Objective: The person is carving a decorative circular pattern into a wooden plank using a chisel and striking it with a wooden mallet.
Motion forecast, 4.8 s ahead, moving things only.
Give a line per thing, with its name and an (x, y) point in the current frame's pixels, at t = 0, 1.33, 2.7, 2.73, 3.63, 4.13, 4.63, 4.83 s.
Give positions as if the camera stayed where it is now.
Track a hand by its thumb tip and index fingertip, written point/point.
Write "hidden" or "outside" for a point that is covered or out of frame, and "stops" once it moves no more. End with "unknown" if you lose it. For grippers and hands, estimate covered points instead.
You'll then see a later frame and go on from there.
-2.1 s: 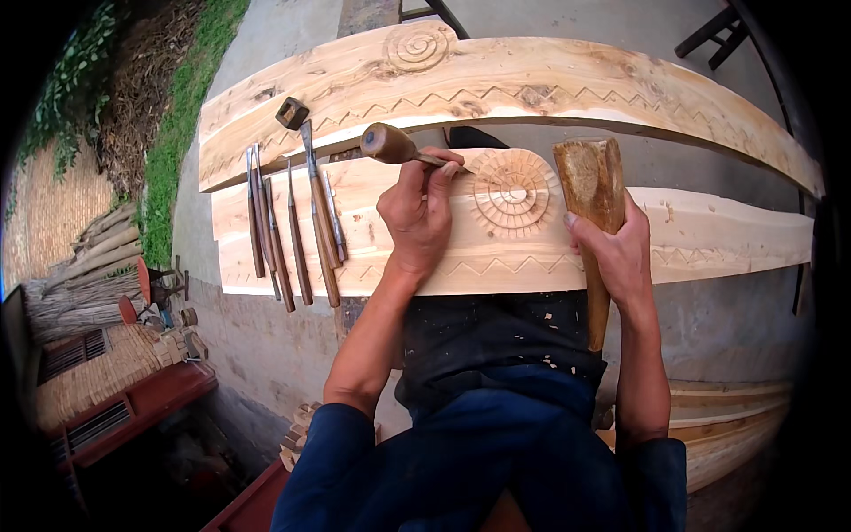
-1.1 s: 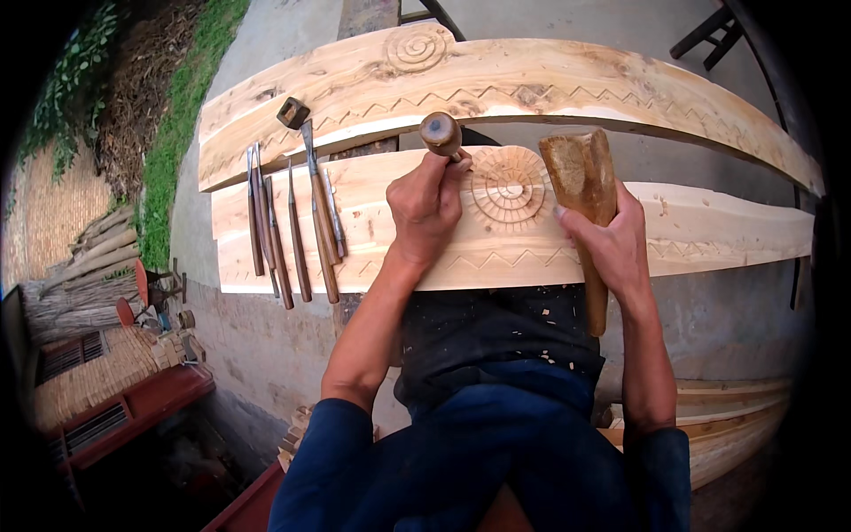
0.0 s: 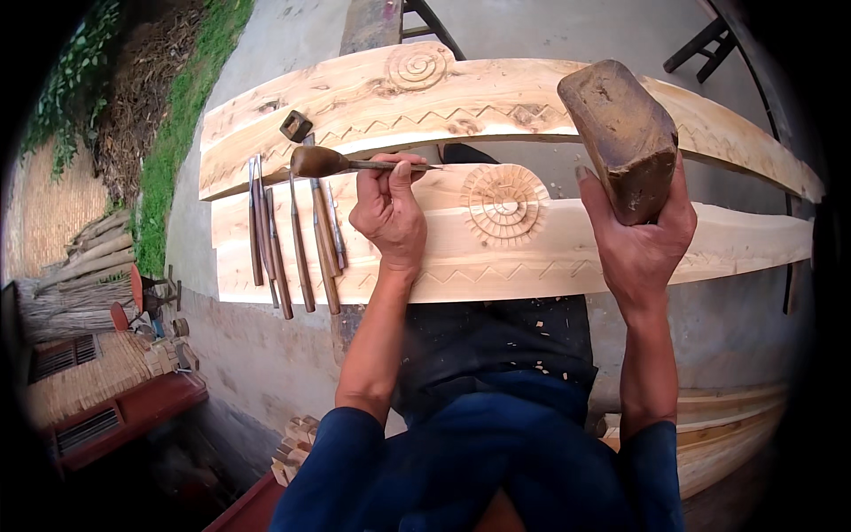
chisel with bulbous wooden handle: (343, 164) (447, 171) (336, 171) (325, 176) (404, 173) (453, 164) (469, 169) (479, 174)
wooden mallet: (625, 149) (581, 158) (643, 166) (657, 168) (641, 168) (619, 166) (717, 157) (582, 136)
left hand: (403, 161)/(403, 156) (455, 185)/(455, 182) (397, 174)/(397, 167) (396, 176)/(396, 170) (446, 190)/(442, 188) (463, 192)/(453, 187) (464, 196)/(462, 185) (463, 197)/(467, 182)
right hand: (582, 172)/(631, 112) (561, 185)/(603, 111) (599, 185)/(647, 126) (601, 190)/(651, 139) (582, 209)/(654, 151) (570, 202)/(627, 131) (627, 165)/(642, 113) (611, 163)/(618, 88)

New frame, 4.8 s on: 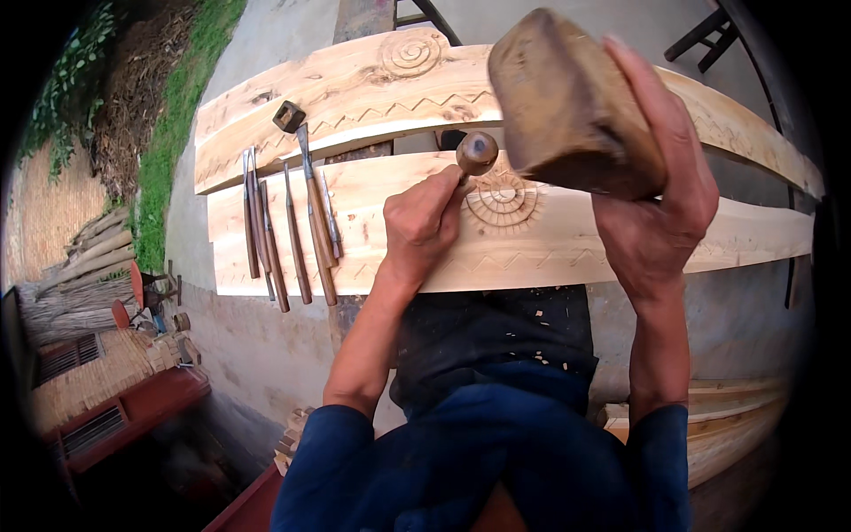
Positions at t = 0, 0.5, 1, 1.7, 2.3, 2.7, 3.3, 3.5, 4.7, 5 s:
chisel with bulbous wooden handle: (475, 160) (460, 196) (404, 167) (452, 164) (479, 164) (347, 182) (404, 171) (422, 165) (383, 198) (393, 184)
wooden mallet: (578, 117) (694, 150) (694, 157) (652, 144) (717, 121) (653, 146) (610, 150) (603, 150) (660, 121) (693, 158)
left hand: (459, 183)/(462, 167) (454, 192)/(456, 179) (445, 184)/(436, 183) (458, 185)/(450, 189) (467, 186)/(460, 184) (405, 189)/(404, 186) (450, 192)/(439, 191) (455, 191)/(444, 186) (436, 202)/(429, 194) (439, 200)/(432, 195)
right hand: (610, 146)/(615, 67) (625, 176)/(672, 141) (627, 181)/(663, 153) (589, 182)/(652, 131) (610, 145)/(633, 76) (600, 170)/(641, 140) (573, 178)/(623, 119) (573, 178)/(621, 114) (609, 149)/(645, 103) (638, 172)/(663, 141)

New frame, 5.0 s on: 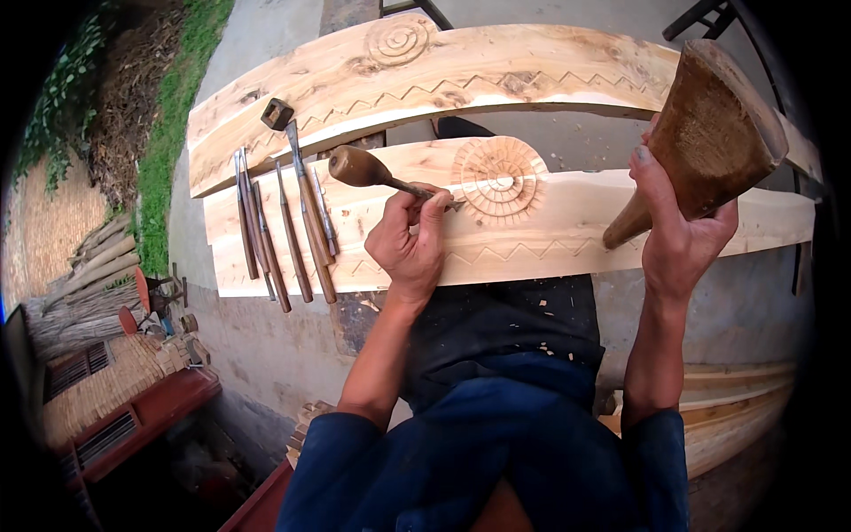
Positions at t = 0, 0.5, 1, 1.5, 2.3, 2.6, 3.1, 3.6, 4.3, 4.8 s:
chisel with bulbous wooden handle: (386, 180) (397, 172) (450, 139) (477, 160) (382, 148) (409, 162) (413, 165) (418, 169) (474, 159) (476, 191)
wooden mallet: (702, 146) (699, 138) (684, 135) (578, 143) (680, 143) (658, 136) (648, 133) (639, 133) (726, 124) (570, 132)
left hand: (434, 194)/(427, 189) (441, 191)/(434, 188) (463, 185)/(454, 172) (474, 195)/(465, 185) (439, 180)/(430, 176) (448, 194)/(439, 189) (454, 194)/(443, 189) (458, 196)/(446, 192) (479, 195)/(468, 187) (480, 198)/(469, 191)
right hand: (644, 160)/(669, 127) (633, 158)/(663, 123) (616, 162)/(647, 131) (614, 171)/(620, 90) (622, 172)/(670, 133) (608, 170)/(655, 121) (602, 170)/(653, 113) (597, 174)/(646, 105) (635, 136)/(673, 90) (617, 151)/(590, 63)

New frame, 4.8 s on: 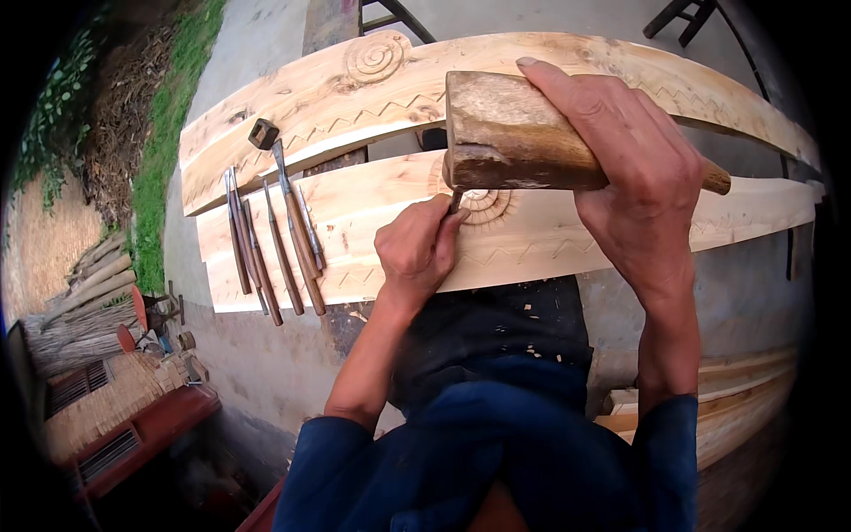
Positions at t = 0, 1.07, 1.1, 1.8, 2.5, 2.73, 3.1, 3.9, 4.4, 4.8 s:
chisel with bulbous wooden handle: (456, 198) (375, 201) (378, 201) (392, 199) (401, 221) (413, 182) (449, 174) (416, 246) (393, 192) (403, 191)
wooden mallet: (539, 136) (653, 184) (650, 182) (629, 176) (617, 178) (606, 177) (635, 104) (625, 103) (609, 129) (603, 128)
left hand: (460, 204)/(448, 198) (429, 219)/(420, 205) (432, 218)/(422, 206) (440, 215)/(433, 206) (445, 218)/(443, 216) (448, 207)/(444, 204) (462, 205)/(456, 197) (451, 224)/(443, 222) (445, 212)/(436, 207) (453, 212)/(442, 207)
right hand: (589, 151)/(554, 66) (624, 207)/(649, 182) (622, 207)/(647, 180) (607, 205)/(631, 170) (596, 210)/(621, 169) (587, 211)/(611, 158) (596, 141)/(631, 88) (596, 143)/(630, 72) (584, 165)/(615, 113) (580, 163)/(610, 111)

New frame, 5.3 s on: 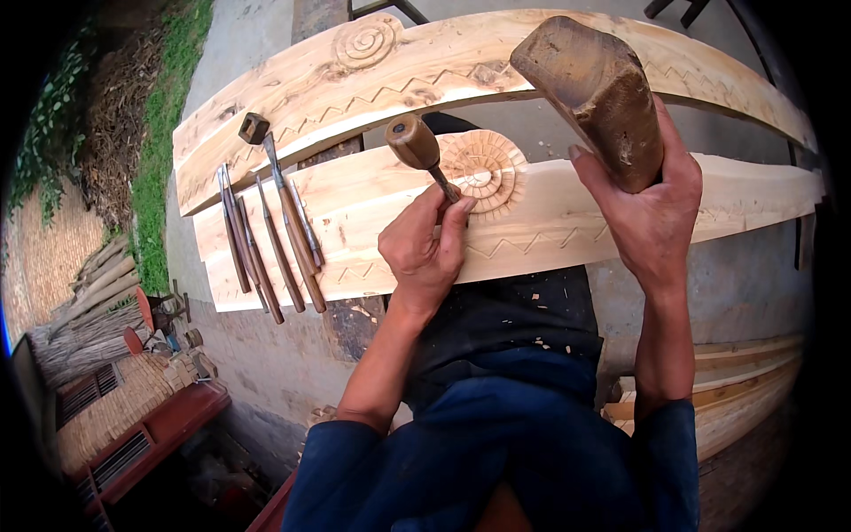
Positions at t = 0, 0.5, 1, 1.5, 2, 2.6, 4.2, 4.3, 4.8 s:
chisel with bulbous wooden handle: (429, 162) (461, 176) (429, 241) (318, 211) (315, 234) (254, 207) (350, 213) (406, 219) (544, 279)
wooden mallet: (600, 104) (520, 102) (663, 78) (689, 159) (708, 176) (688, 159) stops
left hand: (460, 197)/(452, 191) (471, 197)/(461, 188) (455, 222)/(445, 222) (357, 217)/(356, 215) (354, 236)/(349, 233) (288, 199)/(283, 190) (378, 232)/(370, 211) (414, 247)/(406, 228) (510, 256)/(515, 226)
right hand: (573, 147)/(607, 73) (574, 94)/(521, 15) (652, 123)/(667, 54) (686, 171)/(710, 136) (710, 194)/(732, 165) (680, 163)/(707, 131) (639, 209)/(686, 157) (612, 236)/(668, 172) (516, 326)/(545, 262)

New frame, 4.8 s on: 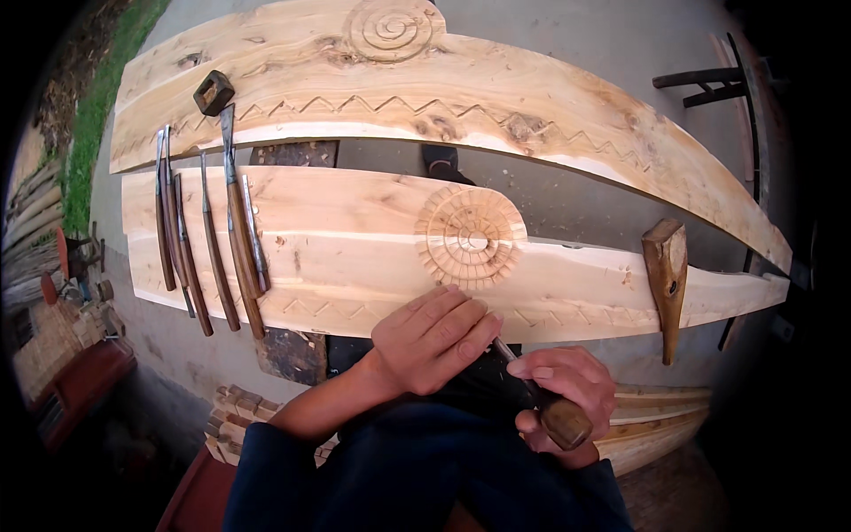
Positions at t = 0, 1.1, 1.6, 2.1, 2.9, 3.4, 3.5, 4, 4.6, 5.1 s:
chisel with bulbous wooden handle: (524, 375) (443, 311) (441, 321) (432, 304) (427, 300) (428, 297) (429, 296) (428, 293) (429, 293) (434, 317)
left hand: (482, 329)/(503, 311) (449, 289)/(461, 262) (459, 304)/(477, 281) (468, 289)/(466, 274) (462, 279)/(461, 271) (462, 279)/(463, 269) (461, 278)/(462, 269) (458, 279)/(460, 269) (451, 285)/(465, 266) (463, 302)/(477, 274)
right hand: (496, 422)/(535, 370) (372, 424)/(435, 391) (367, 429)/(392, 394) (351, 435)/(405, 387) (339, 413)/(388, 380) (338, 405)/(388, 375) (338, 404)/(388, 376) (335, 399)/(378, 367) (336, 390)/(381, 367) (333, 409)/(377, 384)

